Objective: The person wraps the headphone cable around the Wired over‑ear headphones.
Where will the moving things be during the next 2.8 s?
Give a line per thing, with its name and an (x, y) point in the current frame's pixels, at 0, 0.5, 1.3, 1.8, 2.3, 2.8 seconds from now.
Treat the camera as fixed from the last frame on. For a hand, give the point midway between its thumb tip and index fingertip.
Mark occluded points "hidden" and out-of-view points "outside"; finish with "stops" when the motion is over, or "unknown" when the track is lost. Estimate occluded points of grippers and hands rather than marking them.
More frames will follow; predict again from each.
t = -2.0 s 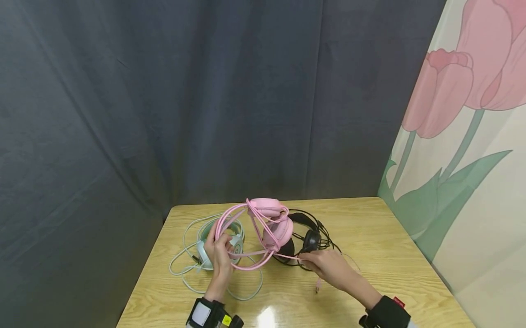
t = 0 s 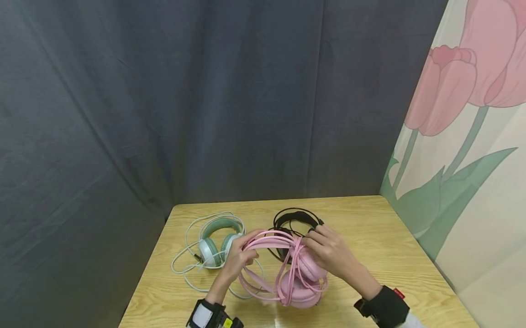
pink wired over-ear headphones: (288, 270) (290, 277) (288, 277) (277, 259) (271, 242) hidden
left hand: (267, 243) (269, 249) (253, 244) (241, 238) (238, 229) unknown
right hand: (309, 244) (313, 246) (326, 238) (329, 235) (326, 242) unknown

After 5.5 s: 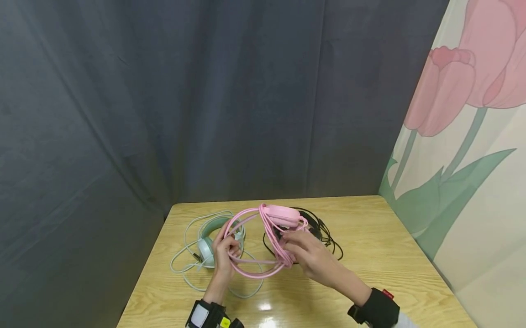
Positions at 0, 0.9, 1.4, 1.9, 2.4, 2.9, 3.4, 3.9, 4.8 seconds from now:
pink wired over-ear headphones: (268, 240) (277, 259) (328, 223) (366, 227) (375, 230) stops
black wired over-ear headphones: (308, 230) (308, 230) (308, 230) (308, 230) (308, 230) (308, 230) (308, 230) (294, 229) (295, 237)
left hand: (239, 230) (254, 234) (256, 260) (255, 277) (255, 277) (256, 277) (257, 278) (257, 278) (258, 266)
right hand: (292, 250) (301, 275) (340, 243) (373, 239) (381, 240) (378, 234) (300, 233) (291, 238) (306, 259)

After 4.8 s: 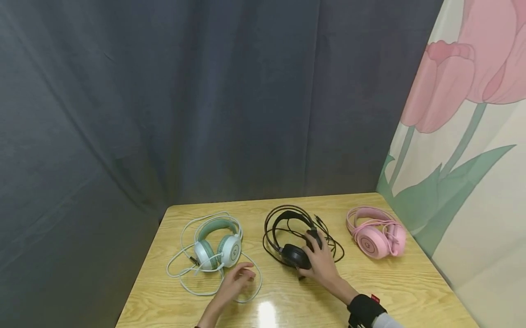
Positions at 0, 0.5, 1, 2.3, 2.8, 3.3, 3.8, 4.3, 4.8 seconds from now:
black wired over-ear headphones: (294, 241) (291, 243) (281, 265) (281, 265) (274, 255) (260, 244) (257, 245) (272, 265) (274, 268)
left hand: (257, 268) (248, 238) (255, 233) (260, 244) (249, 237) (236, 234) (234, 236) (251, 243) (257, 247)
right hand: (305, 260) (305, 273) (310, 294) (308, 292) (309, 276) (322, 268) (320, 274) (307, 273) (300, 266)

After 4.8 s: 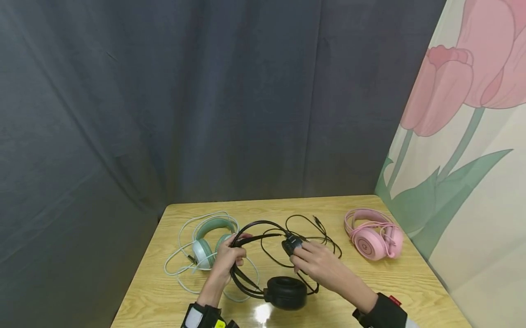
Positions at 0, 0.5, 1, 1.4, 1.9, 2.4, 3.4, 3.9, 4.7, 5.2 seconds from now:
black wired over-ear headphones: (271, 266) (274, 268) (283, 279) (280, 278) (279, 273) (279, 270) (279, 247) (275, 235) (264, 229) (257, 233)
left hand: (255, 246) (259, 251) (265, 255) (262, 256) (260, 250) (258, 246) (254, 231) (250, 224) (242, 225) (237, 227)
right hand: (297, 265) (298, 256) (299, 260) (303, 249) (316, 235) (314, 232) unknown

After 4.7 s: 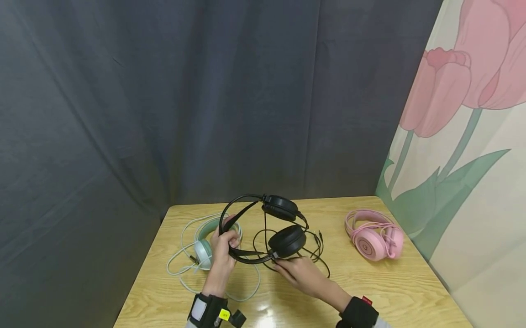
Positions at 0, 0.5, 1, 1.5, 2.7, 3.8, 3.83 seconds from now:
black wired over-ear headphones: (265, 229) (257, 233) (255, 237) (256, 239) (274, 265) (280, 273) (280, 273)
left hand: (243, 225) (238, 227) (237, 232) (238, 234) (260, 249) (261, 252) (261, 253)
right hand: (280, 269) (284, 269) (297, 265) (307, 247) (302, 245) (317, 232) (316, 232)

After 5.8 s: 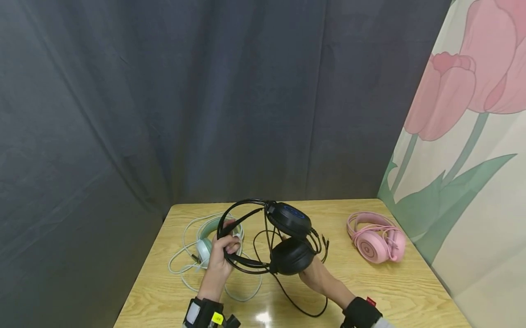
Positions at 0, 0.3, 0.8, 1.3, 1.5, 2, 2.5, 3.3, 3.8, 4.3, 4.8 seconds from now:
black wired over-ear headphones: (270, 238) (267, 232) (265, 231) (260, 231) (257, 233) (255, 236) (254, 240) (259, 245) (265, 252) (267, 259) (275, 271)
left hand: (242, 230) (240, 227) (241, 227) (237, 228) (236, 230) (236, 233) (236, 235) (242, 238) (247, 243) (249, 247) (259, 254)
right hand: (298, 260) (290, 264) (282, 271) (281, 269) (284, 270) (296, 267) (308, 261) (310, 256) (308, 254) (309, 255) (304, 246)

